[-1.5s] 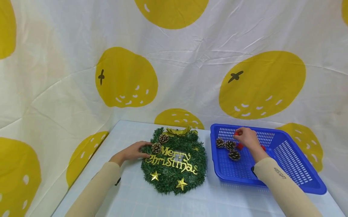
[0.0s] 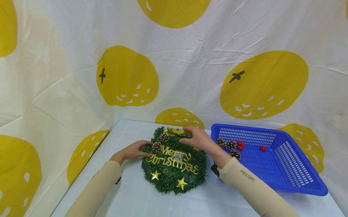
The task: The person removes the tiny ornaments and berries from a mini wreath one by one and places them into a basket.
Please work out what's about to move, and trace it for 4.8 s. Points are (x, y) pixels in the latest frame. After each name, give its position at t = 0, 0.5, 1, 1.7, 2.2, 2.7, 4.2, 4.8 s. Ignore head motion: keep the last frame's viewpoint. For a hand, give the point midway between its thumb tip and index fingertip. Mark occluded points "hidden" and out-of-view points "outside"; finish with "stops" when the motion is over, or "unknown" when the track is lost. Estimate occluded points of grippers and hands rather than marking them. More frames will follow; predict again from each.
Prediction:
white-tipped pine cone: (157, 147) (157, 147) (157, 146) (156, 146) (159, 145) (170, 134) (216, 121) (225, 126)
right hand: (181, 135) (163, 145) (157, 147) (154, 147) (156, 146) (166, 133) (213, 120) (222, 125)

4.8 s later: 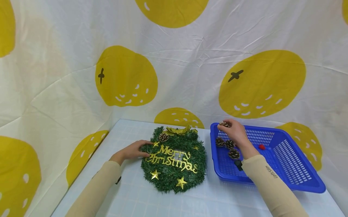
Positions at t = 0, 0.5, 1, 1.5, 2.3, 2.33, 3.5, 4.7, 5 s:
white-tipped pine cone: (225, 125) (227, 131) (226, 138) (223, 149) stops
right hand: (221, 125) (225, 132) (224, 136) (220, 129) (203, 121) (202, 121) (172, 130) (162, 136) (161, 136)

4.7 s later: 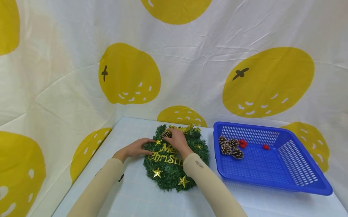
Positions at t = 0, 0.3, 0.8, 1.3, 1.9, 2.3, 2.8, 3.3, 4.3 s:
white-tipped pine cone: (166, 134) (166, 134) (167, 134) (170, 131) (182, 122) (196, 120) (211, 125) (225, 129) hidden
right hand: (164, 134) (163, 134) (164, 134) (166, 131) (178, 122) (191, 120) (207, 124) (223, 128) unknown

